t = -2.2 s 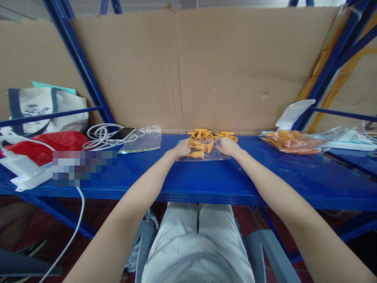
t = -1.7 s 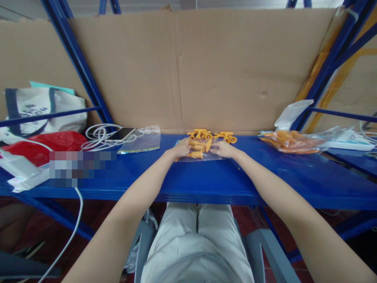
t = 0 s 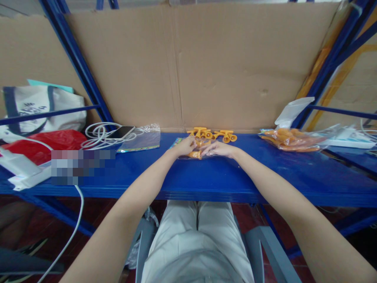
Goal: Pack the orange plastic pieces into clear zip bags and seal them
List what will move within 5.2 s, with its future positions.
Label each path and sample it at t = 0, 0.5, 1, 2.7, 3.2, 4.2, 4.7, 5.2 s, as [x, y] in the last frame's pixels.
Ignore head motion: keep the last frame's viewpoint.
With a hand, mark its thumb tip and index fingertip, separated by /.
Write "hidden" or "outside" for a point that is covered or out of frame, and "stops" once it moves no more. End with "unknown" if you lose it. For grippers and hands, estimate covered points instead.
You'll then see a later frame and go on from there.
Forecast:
orange plastic piece: [223, 135] [224, 137] [224, 142] [204, 145] [198, 144] hidden hidden hidden
orange plastic piece: [227, 133] [227, 133] [227, 133] [227, 133] [227, 133] [230, 134] [239, 144] [232, 145]
left hand: [195, 144]/[195, 147] [196, 145]/[194, 148] [194, 145]/[193, 147] [189, 136]/[190, 140] [186, 133]/[184, 136] [191, 141]/[193, 138] [190, 140]/[190, 139] [185, 133]/[184, 137]
right hand: [207, 155]/[201, 157] [228, 141]/[221, 135] [229, 137]/[222, 138] [210, 147]/[205, 145] [207, 146]/[206, 142] [232, 138]/[230, 134] [237, 139]/[237, 141] unknown

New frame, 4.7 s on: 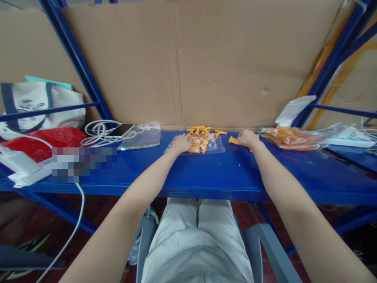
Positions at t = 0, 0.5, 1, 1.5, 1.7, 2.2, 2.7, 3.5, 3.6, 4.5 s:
orange plastic piece: [239, 142] [232, 143] [223, 143] [214, 144] [208, 143] [206, 145] [203, 144] hidden hidden hidden
left hand: [190, 138]/[190, 137] [185, 131]/[184, 135] [183, 131]/[181, 135] [184, 131]/[182, 136] [184, 131]/[183, 136] [184, 132]/[183, 137] [183, 131]/[183, 136] [183, 132]/[186, 136] [185, 135]/[188, 137] [203, 139]/[200, 141]

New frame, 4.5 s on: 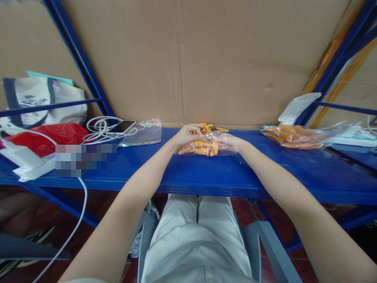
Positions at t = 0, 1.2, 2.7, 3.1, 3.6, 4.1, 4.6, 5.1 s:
clear zip bag of orange pieces: [203, 146] [204, 145] [204, 154] [204, 156] [203, 154] [203, 152] stops
left hand: [204, 136]/[202, 138] [201, 137]/[198, 142] [197, 134]/[195, 136] [195, 134]/[194, 134] [192, 139]/[190, 135] [186, 140]/[191, 140] [186, 140]/[190, 142] [194, 138]/[193, 139]
right hand: [208, 138]/[211, 139] [219, 137]/[220, 140] [216, 129]/[218, 131] [215, 138]/[217, 137] [217, 139]/[216, 136] [221, 139]/[219, 141] [220, 138]/[219, 142] [211, 139]/[211, 134]

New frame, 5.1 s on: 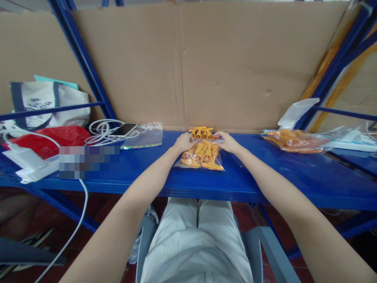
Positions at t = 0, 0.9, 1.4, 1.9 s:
left hand: [195, 141]/[193, 142] [203, 144]/[206, 141] [202, 142]/[204, 139] unknown
right hand: [212, 142]/[211, 137] [212, 144]/[204, 144] [212, 144]/[206, 146] [211, 140]/[209, 138]

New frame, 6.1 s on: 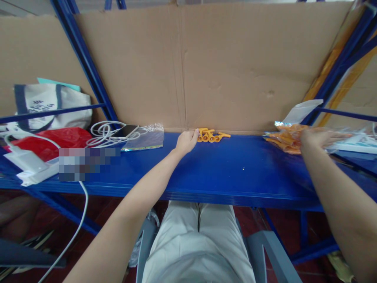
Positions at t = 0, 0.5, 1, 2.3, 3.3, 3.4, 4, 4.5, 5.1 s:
clear zip bag of orange pieces: [296, 134] [301, 135] [307, 136] [304, 134] stops
clear zip bag with colorful header: [145, 138] [145, 138] [145, 138] [154, 140] [169, 140] [170, 140] [191, 140] [198, 143] [194, 142]
bunch of orange plastic pieces: [210, 136] [210, 136] [210, 136] [213, 136] [232, 139] [233, 140] [233, 140] [242, 141] [242, 141]
orange plastic piece: hidden hidden hidden hidden hidden hidden [227, 138] [222, 132] [219, 143]
left hand: [198, 128]/[199, 137] [200, 133]/[198, 143] [200, 148]/[202, 144] [175, 145]/[174, 141] unknown

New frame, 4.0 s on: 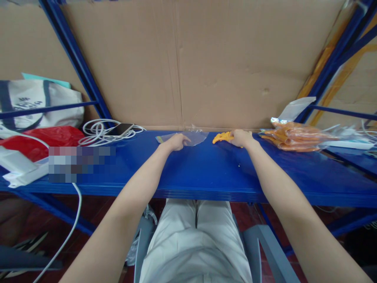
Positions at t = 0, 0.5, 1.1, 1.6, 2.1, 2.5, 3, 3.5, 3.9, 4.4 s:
clear zip bag with colorful header: [187, 138] [194, 141] [190, 140] [194, 140] [199, 139] [202, 142] stops
bunch of orange plastic pieces: [229, 138] [238, 138] stops
orange plastic piece: [223, 136] [218, 130] [215, 141] [206, 143] [204, 141] [203, 145] [198, 143] [195, 143] stops
left hand: [178, 146]/[190, 142] [184, 145]/[189, 146] [186, 146]/[188, 144] [178, 142]/[177, 136] [182, 143]/[183, 141] [184, 148]/[187, 142] [176, 144]/[181, 141] [179, 144]/[181, 143] [180, 143]/[182, 141] [182, 141]/[188, 140]
right hand: [227, 139]/[230, 137] [225, 133]/[223, 129] [220, 141]/[217, 140] [211, 144]/[208, 144] [211, 142]/[209, 141] [210, 147]/[206, 142] [204, 147]/[201, 143] [202, 146]/[198, 139] [202, 148]/[196, 140] [205, 145]/[200, 143]

